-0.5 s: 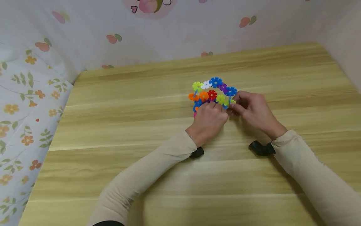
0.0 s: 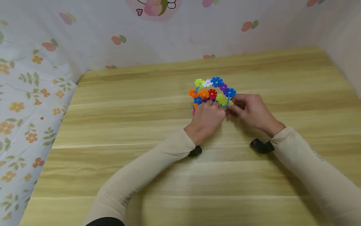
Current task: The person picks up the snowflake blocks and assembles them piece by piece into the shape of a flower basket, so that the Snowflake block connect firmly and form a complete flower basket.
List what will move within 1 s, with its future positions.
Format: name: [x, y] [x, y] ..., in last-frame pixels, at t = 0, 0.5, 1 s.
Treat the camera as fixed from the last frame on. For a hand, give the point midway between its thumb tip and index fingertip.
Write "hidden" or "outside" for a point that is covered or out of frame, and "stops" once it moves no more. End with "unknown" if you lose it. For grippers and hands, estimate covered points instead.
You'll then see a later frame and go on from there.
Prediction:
left hand: [222, 110] [196, 94] unknown

